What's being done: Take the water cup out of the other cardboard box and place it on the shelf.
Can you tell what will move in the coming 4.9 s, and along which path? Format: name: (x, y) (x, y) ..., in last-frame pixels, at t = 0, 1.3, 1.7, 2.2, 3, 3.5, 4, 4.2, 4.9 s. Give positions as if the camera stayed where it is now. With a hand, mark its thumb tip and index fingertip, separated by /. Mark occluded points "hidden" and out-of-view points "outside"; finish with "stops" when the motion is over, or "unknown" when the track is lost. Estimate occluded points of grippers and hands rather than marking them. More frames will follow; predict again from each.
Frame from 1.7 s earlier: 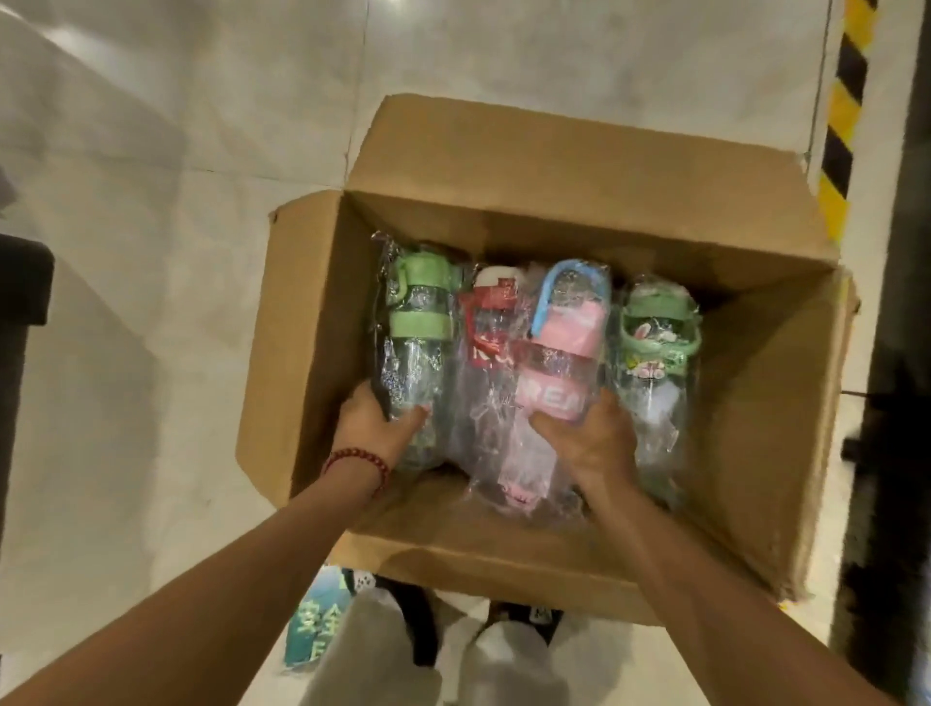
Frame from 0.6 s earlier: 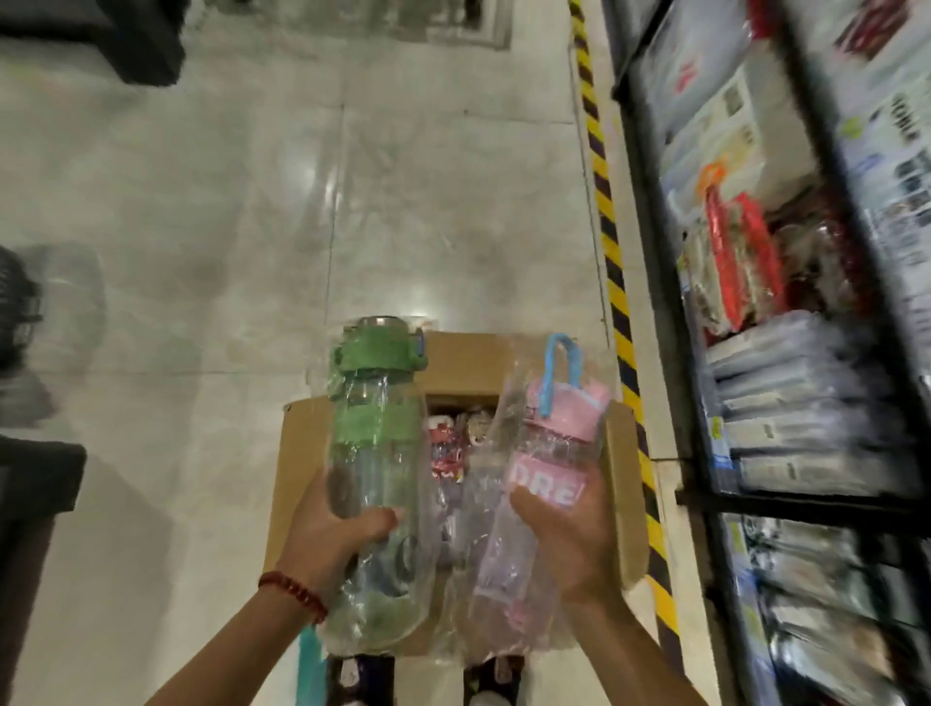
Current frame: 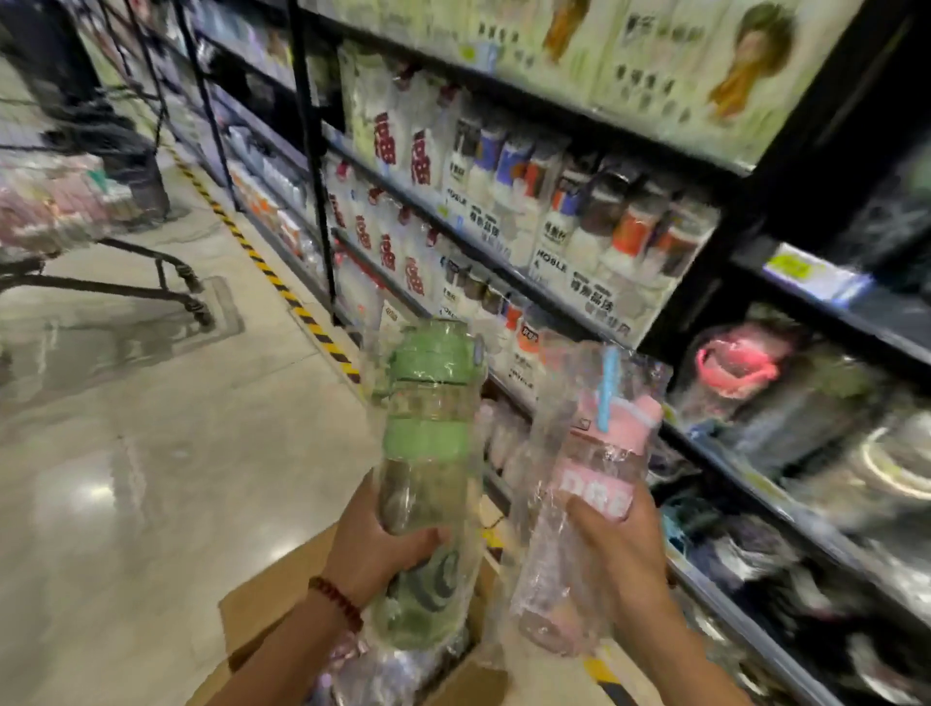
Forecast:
green-lidded bottle with green band: (426, 480) outside outside outside (913, 184) (907, 177) (907, 175) (905, 174) outside
pink bottle with blue handle: (589, 509) outside outside outside outside outside stops
left hand: (450, 536)/(424, 472) outside outside outside/(924, 161) (922, 247)/(901, 162) (919, 240)/(887, 166) (919, 244)/(867, 172) (920, 242)/(861, 173) outside
right hand: (557, 496)/(584, 462) outside outside outside outside outside outside outside outside

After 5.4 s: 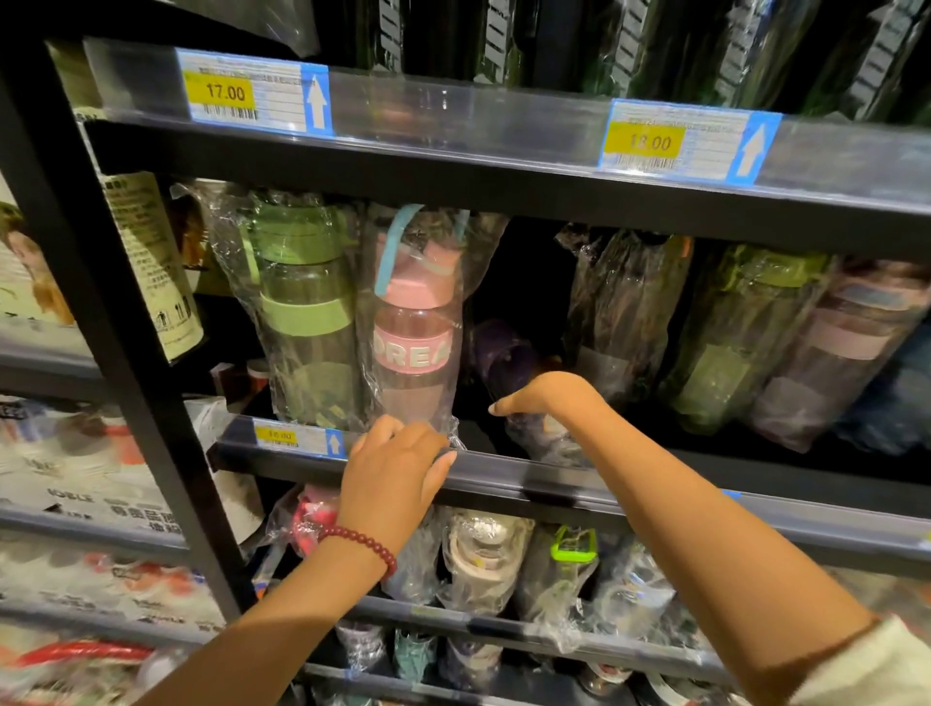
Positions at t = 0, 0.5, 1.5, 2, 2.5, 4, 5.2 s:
purple bottle with strap: (527, 386) (544, 382) (555, 356) (546, 325) (531, 317) (506, 315) (504, 315)
right hand: (479, 412)/(523, 408) (533, 388)/(546, 404) (541, 411)/(535, 366) (529, 367)/(538, 368) (502, 382)/(523, 375) (471, 376)/(537, 346) (569, 383)/(651, 342)

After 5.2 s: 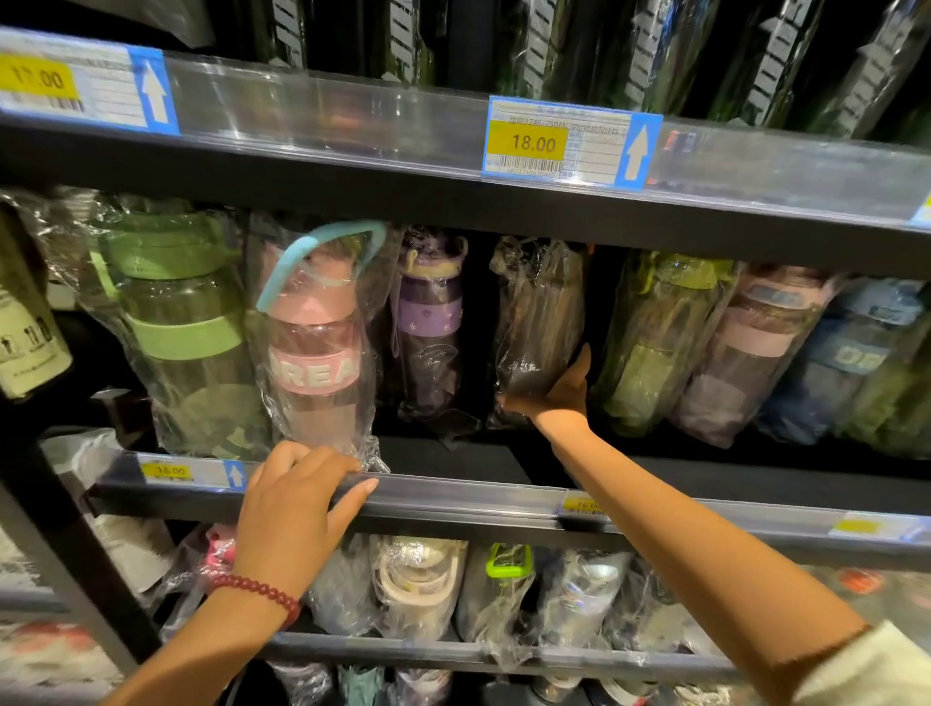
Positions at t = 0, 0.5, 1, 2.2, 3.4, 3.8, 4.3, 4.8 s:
smoky gray bottle in plastic wrap: (537, 328) (529, 320) (530, 301) stops
right hand: (498, 392)/(579, 346) (492, 383)/(548, 352) (475, 408)/(500, 396) outside outside outside outside outside

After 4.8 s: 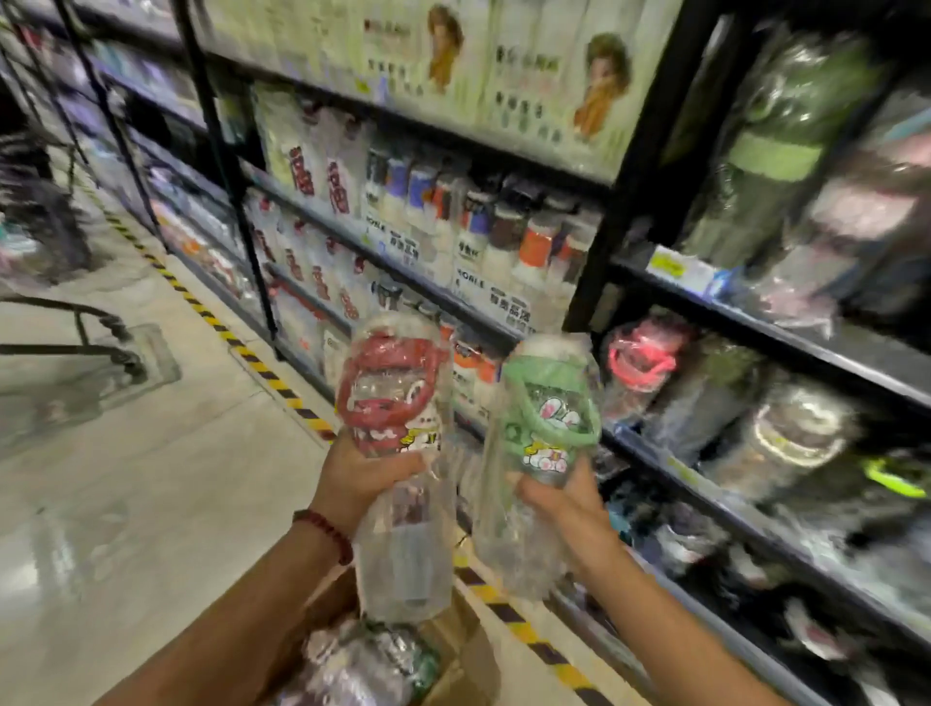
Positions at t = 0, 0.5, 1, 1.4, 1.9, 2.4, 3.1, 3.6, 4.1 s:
clear cartoon bottle with red lid: (399, 466) (869, 409) outside outside outside outside outside outside outside
clear cartoon bottle with green lid: (538, 466) outside outside outside outside outside outside outside outside
left hand: (438, 462)/(417, 419) outside outside outside outside outside outside outside outside
right hand: (508, 482)/(537, 425) outside outside outside outside outside outside outside outside

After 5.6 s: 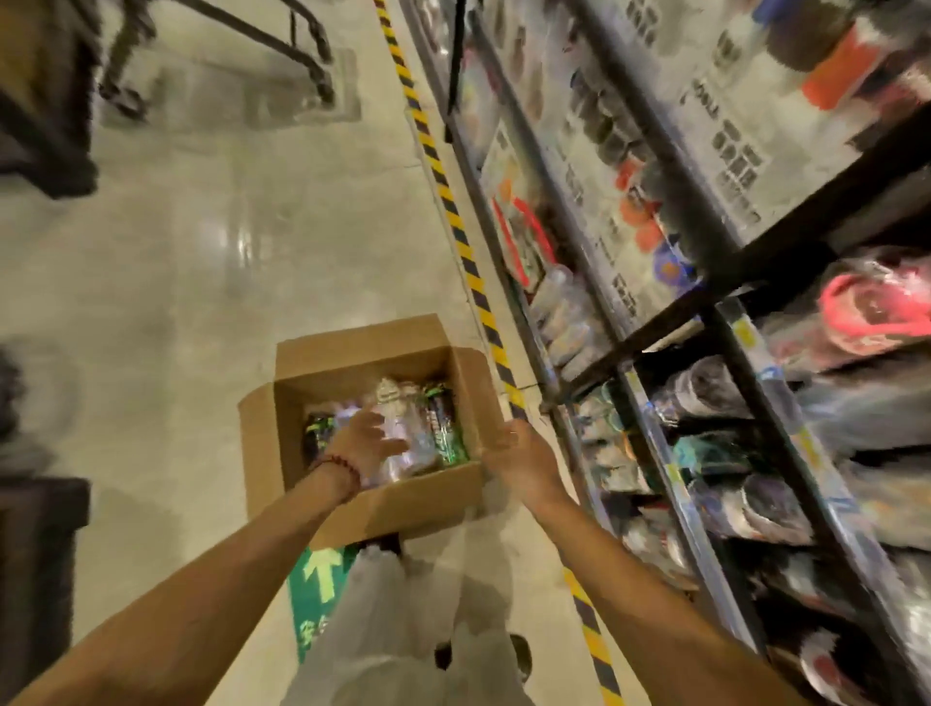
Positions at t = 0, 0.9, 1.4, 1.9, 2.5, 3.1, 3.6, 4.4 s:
black Hi POWER bottle: (319, 437) (319, 437) (325, 454) (329, 456) (330, 413) (308, 226) outside outside
clear bottle with cream lid: (403, 422) (403, 422) (397, 423) (399, 422) (392, 405) (423, 250) (597, 88) outside
left hand: (408, 444)/(389, 420) (338, 448)/(314, 446) (338, 459)/(312, 463) (342, 455)/(316, 465) (346, 405)/(317, 412) (331, 235)/(307, 221) outside outside
right hand: (482, 452)/(499, 437) (386, 432)/(402, 417) (380, 436)/(408, 404) (386, 432)/(406, 403) (375, 412)/(399, 384) (404, 255)/(429, 233) (557, 92)/(639, 27) outside

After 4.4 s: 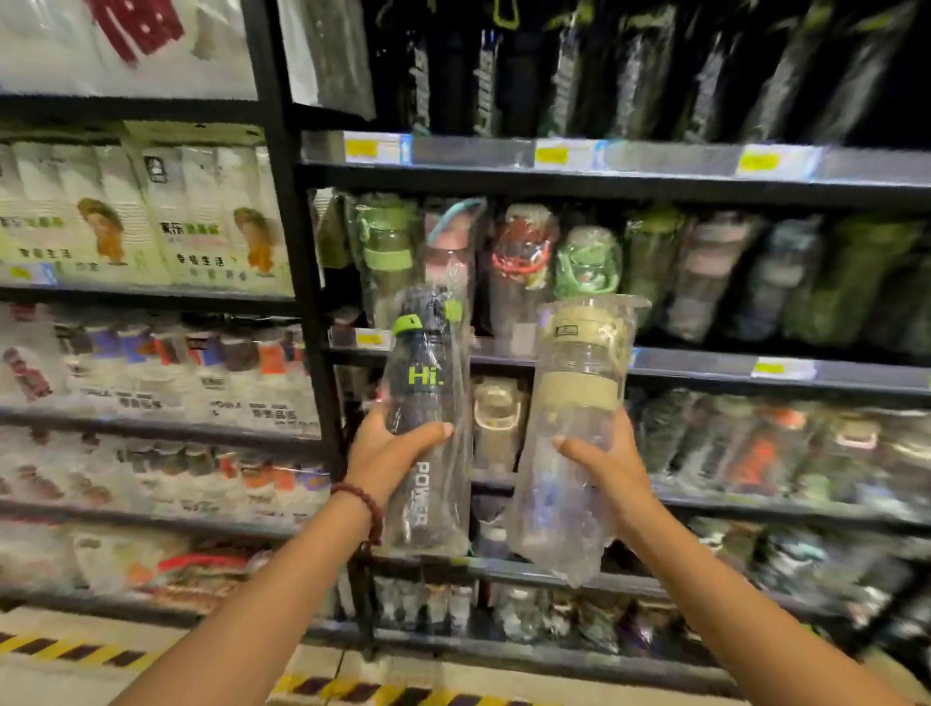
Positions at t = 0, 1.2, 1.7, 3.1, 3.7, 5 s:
black Hi POWER bottle: (425, 419) (721, 335) (726, 293) (645, 287) (650, 284) hidden
clear bottle with cream lid: (575, 434) (803, 348) (849, 301) (733, 286) (730, 284) hidden
left hand: (457, 425)/(426, 404) (761, 336)/(716, 332) (758, 293)/(715, 295) (674, 308)/(628, 290) (682, 306)/(635, 291) outside
right hand: (545, 439)/(582, 394) (784, 346)/(804, 319) (828, 309)/(856, 255) (706, 311)/(746, 298) (709, 310)/(735, 295) outside

